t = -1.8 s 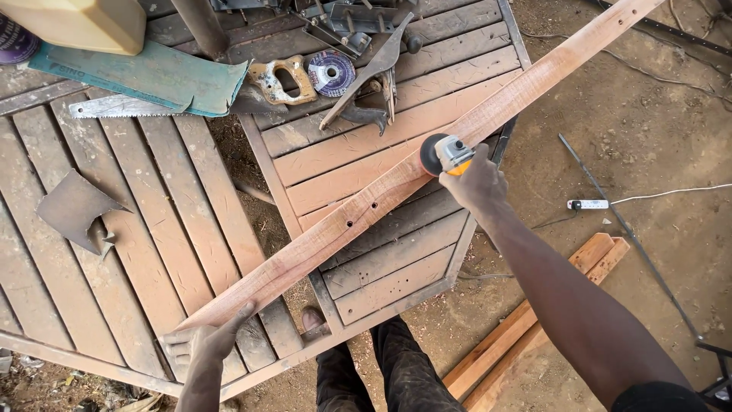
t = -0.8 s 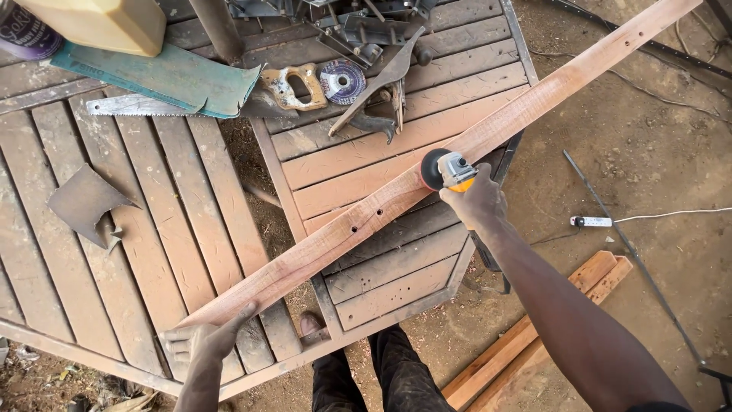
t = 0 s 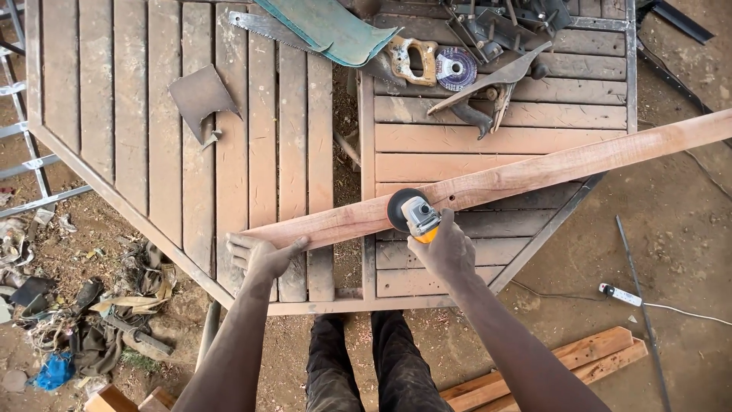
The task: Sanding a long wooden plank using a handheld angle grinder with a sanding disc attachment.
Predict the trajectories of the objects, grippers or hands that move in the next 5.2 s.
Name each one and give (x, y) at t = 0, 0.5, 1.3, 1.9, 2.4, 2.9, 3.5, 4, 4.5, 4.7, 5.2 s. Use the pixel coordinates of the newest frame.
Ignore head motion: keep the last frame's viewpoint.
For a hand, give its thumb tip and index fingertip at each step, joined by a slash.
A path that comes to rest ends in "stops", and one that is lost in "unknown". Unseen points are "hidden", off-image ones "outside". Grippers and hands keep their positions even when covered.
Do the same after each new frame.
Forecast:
orange and silver angle grinder: (422, 223) (499, 209) (352, 236) (270, 255) (389, 232) (432, 228) (517, 214) (465, 219) (481, 210) (499, 206) (517, 192)
long pale wooden plank with drilled holes: (471, 190) (475, 192) (465, 195) (465, 195) (465, 195) (464, 195) (483, 188) (492, 184) (508, 179) (516, 178) (517, 177)
left hand: (310, 238)/(229, 237) (310, 234)/(228, 233) (253, 298)/(223, 291) (261, 313)/(231, 289) (266, 312)/(231, 289) (269, 261)/(222, 262) (319, 238)/(230, 240) (316, 243)/(226, 245) (317, 243)/(273, 263) (318, 241)/(272, 252) (317, 243)/(236, 242)
right hand: (409, 239)/(440, 219) (479, 219)/(519, 211) (341, 255)/(371, 230) (263, 278)/(287, 246) (367, 250)/(408, 228) (411, 241)/(454, 227) (498, 221)/(542, 219) (452, 234)/(484, 218) (468, 224)/(501, 211) (486, 220)/(518, 207) (502, 206)/(534, 194)

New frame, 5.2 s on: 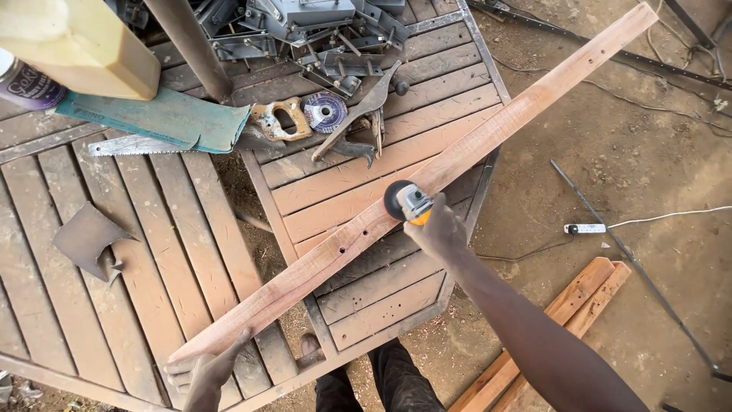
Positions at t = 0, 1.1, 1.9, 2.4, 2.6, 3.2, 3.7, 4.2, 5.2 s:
orange and silver angle grinder: (415, 207) (330, 262) (345, 257) (402, 219) (372, 239) (297, 298) (221, 351) (197, 362) (385, 230)
long pale wooden plank with drilled holes: (407, 196) (395, 204) (391, 209) (383, 214) (371, 225) (342, 258) (323, 280) (323, 280) (351, 246)
left hand: (256, 329)/(177, 362) (253, 333)/(216, 365) (250, 333)/(234, 366) (247, 332)/(218, 375) (244, 337)/(164, 373) (189, 374)/(187, 370) outside/(188, 372) (152, 407)/(192, 364) (201, 372)/(193, 369)
right hand: (407, 226)/(431, 202) (334, 283)/(344, 243) (345, 280)/(359, 245) (389, 234)/(422, 220) (361, 259)/(391, 235) (292, 321)/(316, 285) (219, 379)/(238, 334) (196, 391)/(214, 345) (371, 251)/(407, 224)

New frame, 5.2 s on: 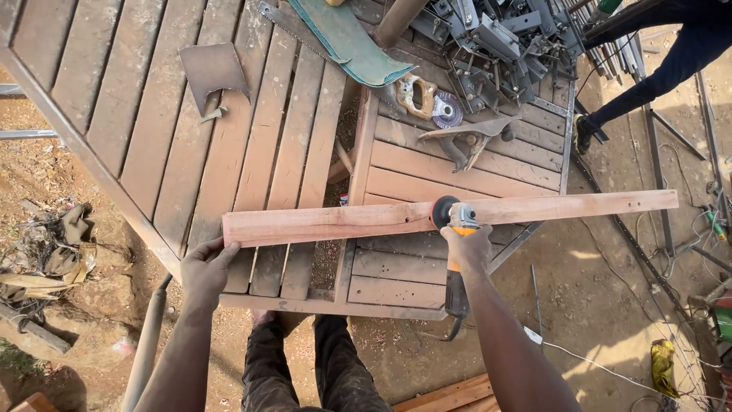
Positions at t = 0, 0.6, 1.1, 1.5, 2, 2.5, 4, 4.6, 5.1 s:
orange and silver angle grinder: (462, 223) (423, 220) (385, 224) (365, 222) (427, 228) (443, 237) (494, 232) (509, 233) (399, 228)
long pale wooden plank with drilled holes: (454, 214) (460, 213) (457, 213) (458, 214) (461, 213) (462, 213) (481, 209) (490, 209) (464, 213)
right hand: (444, 232)/(479, 229) (412, 232)/(440, 218) (374, 237)/(404, 223) (357, 238)/(384, 219) (410, 239)/(443, 232) (428, 247)/(458, 242) (480, 238)/(510, 241) (494, 238)/(524, 243) (389, 243)/(414, 228)

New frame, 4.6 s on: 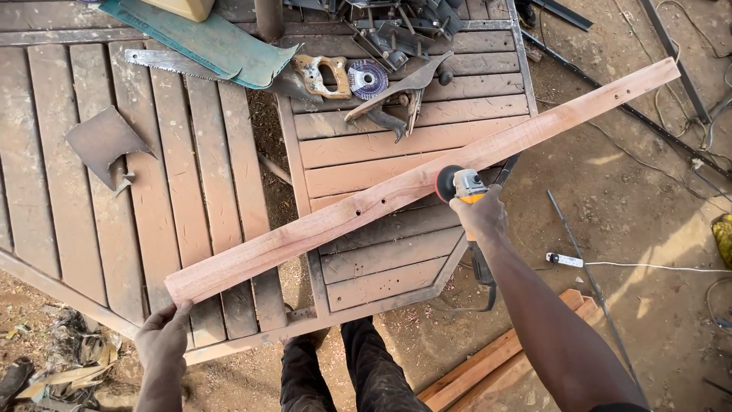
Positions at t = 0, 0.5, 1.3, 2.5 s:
orange and silver angle grinder: (469, 190) (346, 229) (190, 304) (285, 253)
long pale wooden plank with drilled holes: (419, 182) (394, 196) (376, 210) (376, 210)
left hand: (190, 304)/(182, 304) (179, 303)/(182, 304) (77, 378)/(127, 348) (69, 358)/(115, 345)
right hand: (453, 202)/(489, 194) (339, 249)/(364, 223) (196, 327)/(208, 295) (277, 276)/(304, 246)

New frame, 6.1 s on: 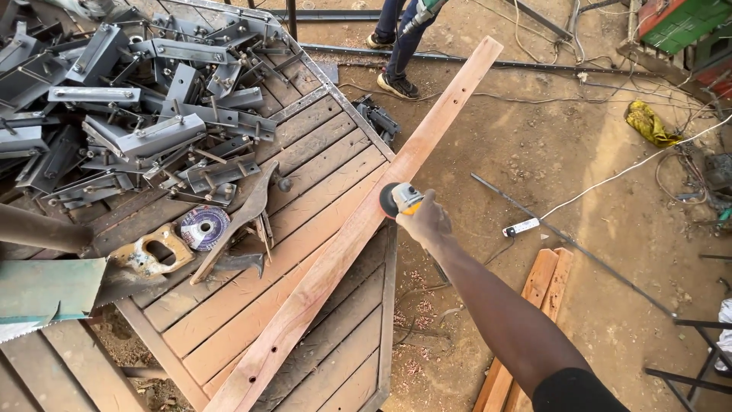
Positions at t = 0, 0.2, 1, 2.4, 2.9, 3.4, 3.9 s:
orange and silver angle grinder: (407, 201) (395, 213) (272, 386) outside outside outside outside
long pale wooden plank with drilled holes: hidden (307, 293) outside outside (234, 404) (236, 402) outside
right hand: (401, 218)/(422, 203) (388, 230)/(412, 209) outside/(290, 367) outside outside outside/(284, 405) outside

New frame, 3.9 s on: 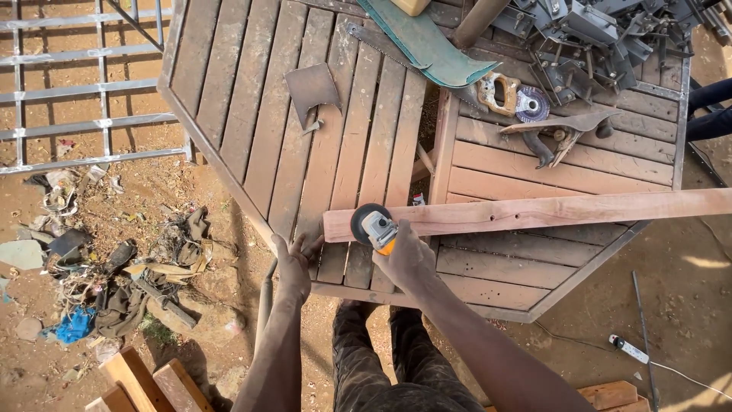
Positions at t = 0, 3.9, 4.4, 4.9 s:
orange and silver angle grinder: (381, 235) (634, 216) (593, 233) (561, 224)
long pale wooden plank with drilled holes: (535, 212) (587, 208) (590, 206) (593, 203)
left hand: (270, 236)/(304, 234) (488, 235)/(487, 205) unknown
right hand: (377, 252)/(399, 231) (618, 223)/(647, 226) (586, 244)/(605, 239) (552, 240)/(579, 225)

